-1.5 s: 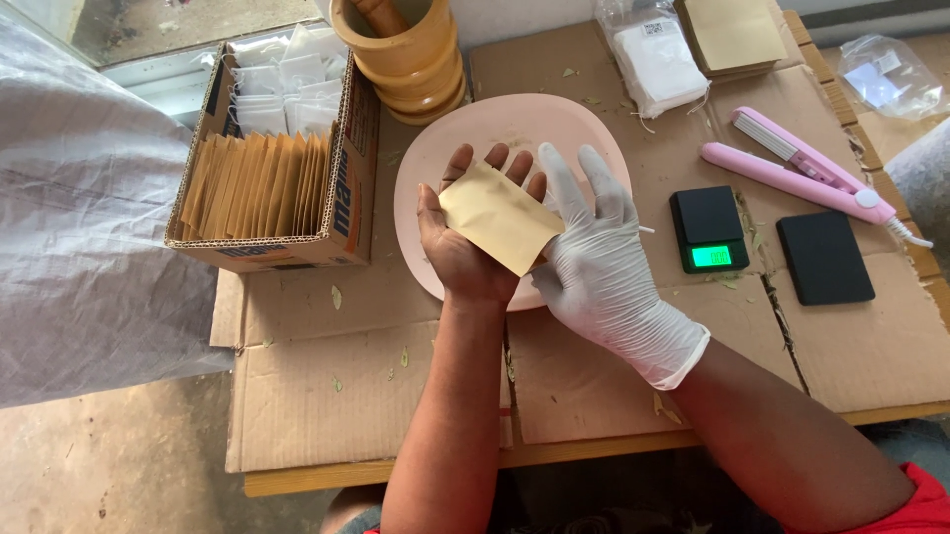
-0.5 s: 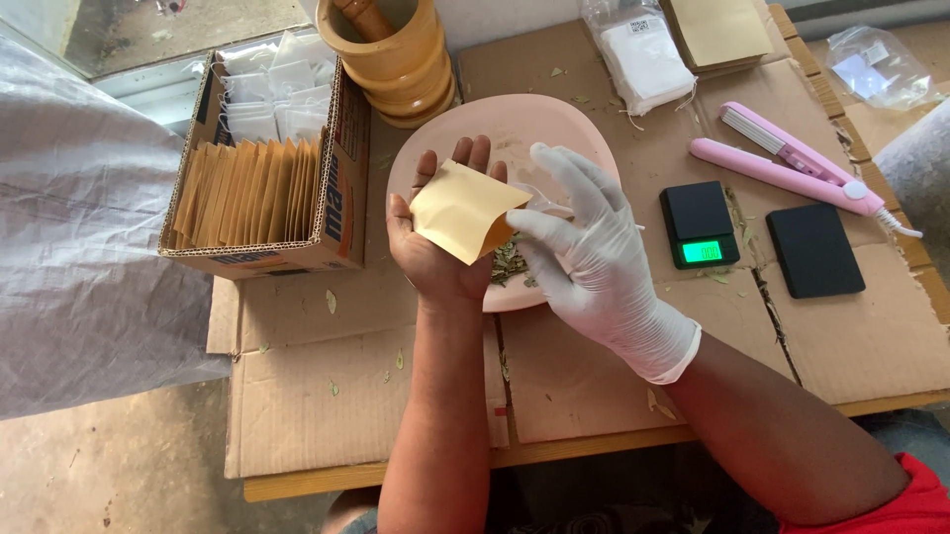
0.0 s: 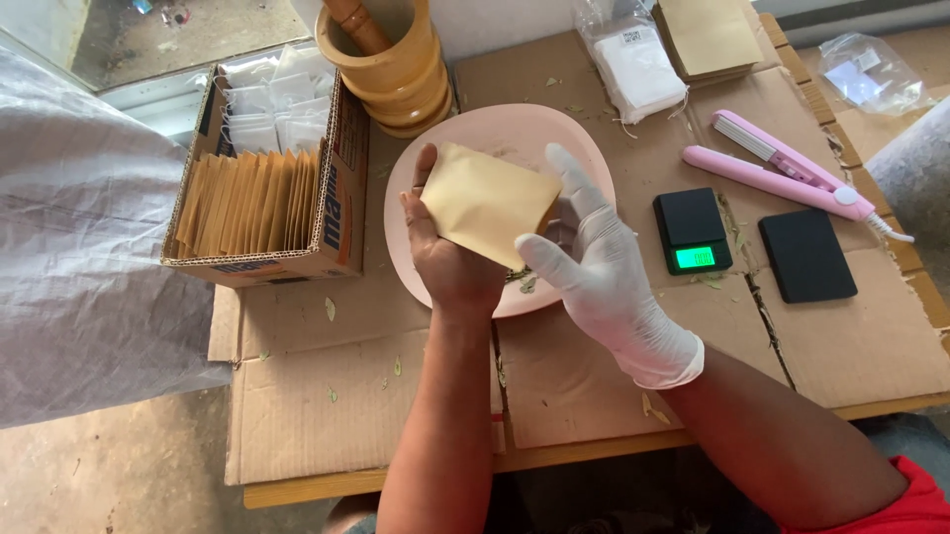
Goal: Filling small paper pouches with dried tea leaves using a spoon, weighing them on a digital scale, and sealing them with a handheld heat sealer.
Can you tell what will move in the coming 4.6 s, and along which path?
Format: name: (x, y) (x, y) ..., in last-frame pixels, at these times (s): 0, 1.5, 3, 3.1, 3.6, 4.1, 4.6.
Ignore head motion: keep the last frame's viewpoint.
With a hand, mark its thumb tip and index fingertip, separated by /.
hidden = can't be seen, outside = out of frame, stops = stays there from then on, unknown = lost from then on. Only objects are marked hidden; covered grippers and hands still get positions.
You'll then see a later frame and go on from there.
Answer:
small brown paper pouch: (488, 203) (539, 238) (544, 243) (543, 242) (539, 249) (542, 252) (559, 258)
pink handheld heat sealer: (781, 169) (781, 169) (781, 169) (781, 169) (781, 169) (779, 161) (753, 165)
left hand: (407, 191)/(430, 150) (519, 209)/(517, 204) (510, 210)/(515, 218) (509, 211)/(515, 216) (518, 212)/(514, 231) (522, 214)/(524, 224) (539, 223)/(541, 226)
right hand: (523, 239)/(554, 150) (545, 210)/(557, 150) (564, 196)/(586, 142) (567, 194)/(590, 138) (738, 152)/(757, 151) (746, 192)/(780, 164) (721, 199)/(701, 156)

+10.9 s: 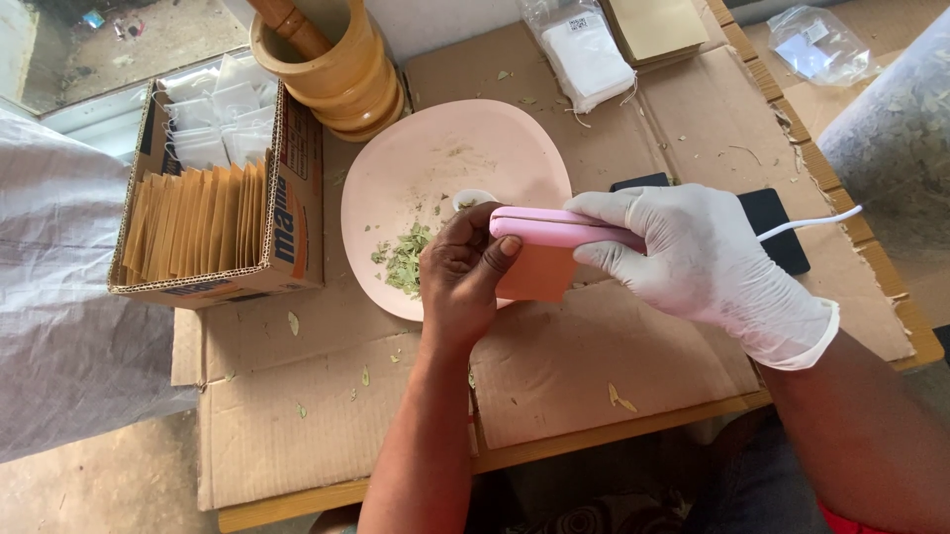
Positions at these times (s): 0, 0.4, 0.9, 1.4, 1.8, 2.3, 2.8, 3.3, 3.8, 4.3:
left hand: (515, 237)/(510, 212) (519, 235)/(515, 207) (519, 239)/(515, 215) (522, 241)/(519, 220) (529, 245)/(523, 223) stops
right hand: (581, 252)/(562, 215) (582, 253)/(563, 217) (566, 263)/(561, 201) (563, 266)/(549, 223) (565, 265)/(567, 244) (561, 260)/(564, 242) (561, 258)/(565, 238) (561, 257)/(559, 227) stops

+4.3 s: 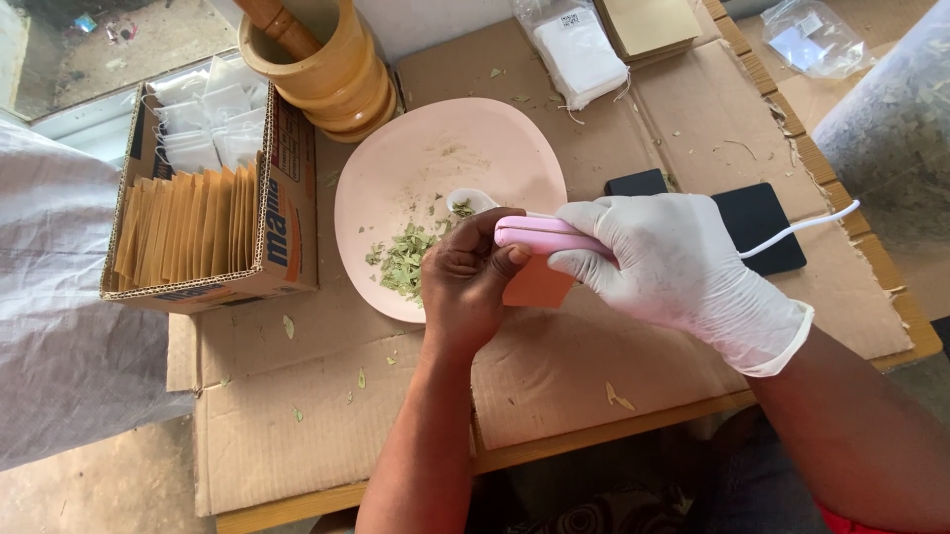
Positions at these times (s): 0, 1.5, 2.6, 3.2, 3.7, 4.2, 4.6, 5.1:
left hand: (523, 243)/(518, 218) (524, 243)/(517, 209) (541, 247)/(539, 239) stops
right hand: (556, 254)/(550, 227) (555, 251)/(575, 241) (572, 239)/(597, 229) stops

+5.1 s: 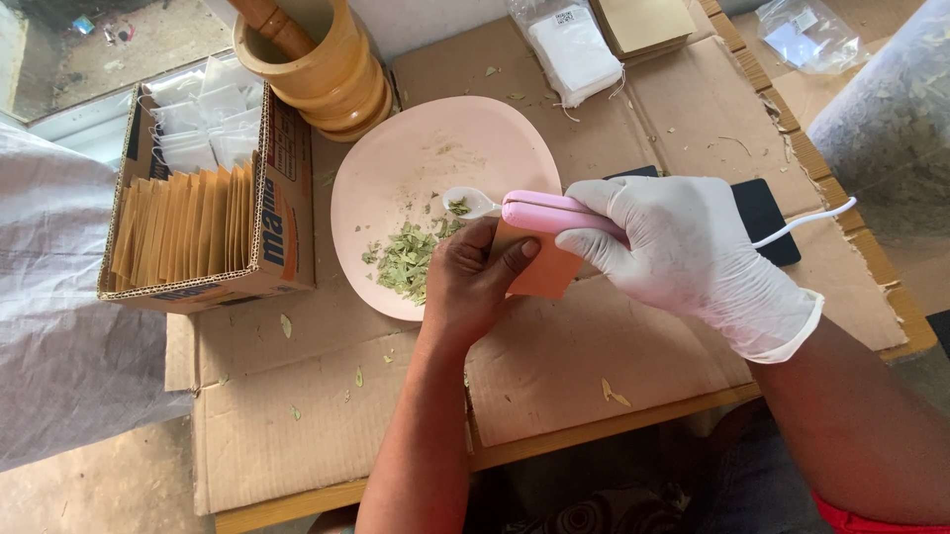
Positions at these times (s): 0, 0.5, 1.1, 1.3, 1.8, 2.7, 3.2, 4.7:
small brown paper pouch: (540, 260) (541, 260) (541, 260) (541, 260) (540, 263) (517, 240) (500, 229) (477, 229)
pink handheld heat sealer: (597, 223) (597, 223) (598, 223) (598, 223) (596, 226) (712, 133) (706, 135) (692, 128)
left hand: (534, 243)/(532, 241) (534, 244)/(530, 244) (533, 243)/(532, 239) (534, 244)/(528, 246) (531, 241)/(532, 232) (500, 225)/(506, 211) (478, 216)/(481, 200) (439, 192)/(450, 164)
right hand: (564, 237)/(594, 228) (566, 237)/(599, 231) (563, 239)/(592, 229) (566, 238)/(593, 229) (562, 241)/(584, 227) (666, 142)/(716, 144) (631, 136)/(715, 119) (538, 226)/(525, 203)

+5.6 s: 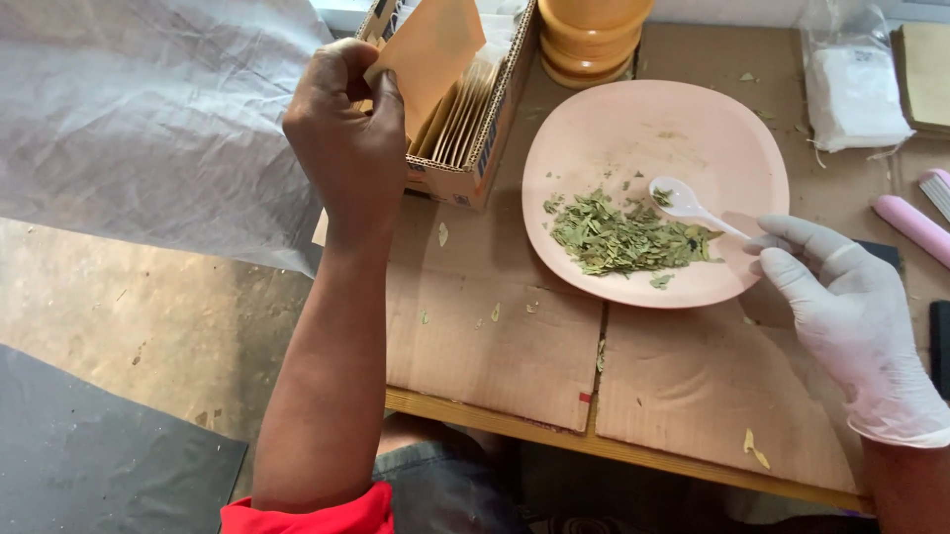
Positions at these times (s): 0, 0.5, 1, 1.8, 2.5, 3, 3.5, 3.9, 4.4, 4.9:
small brown paper pouch: (427, 56) (424, 71) (434, 75) (437, 95) (442, 89) (447, 81) (452, 80) hidden hidden hidden
left hand: (378, 75)/(382, 64) (384, 89)/(392, 100) (399, 106)/(405, 96) (422, 135)/(424, 134) (419, 116)/(424, 117) (419, 99)/(423, 109) (403, 112)/(420, 109) (397, 122)/(416, 123) (429, 113)/(416, 127) (421, 110)/(427, 119)

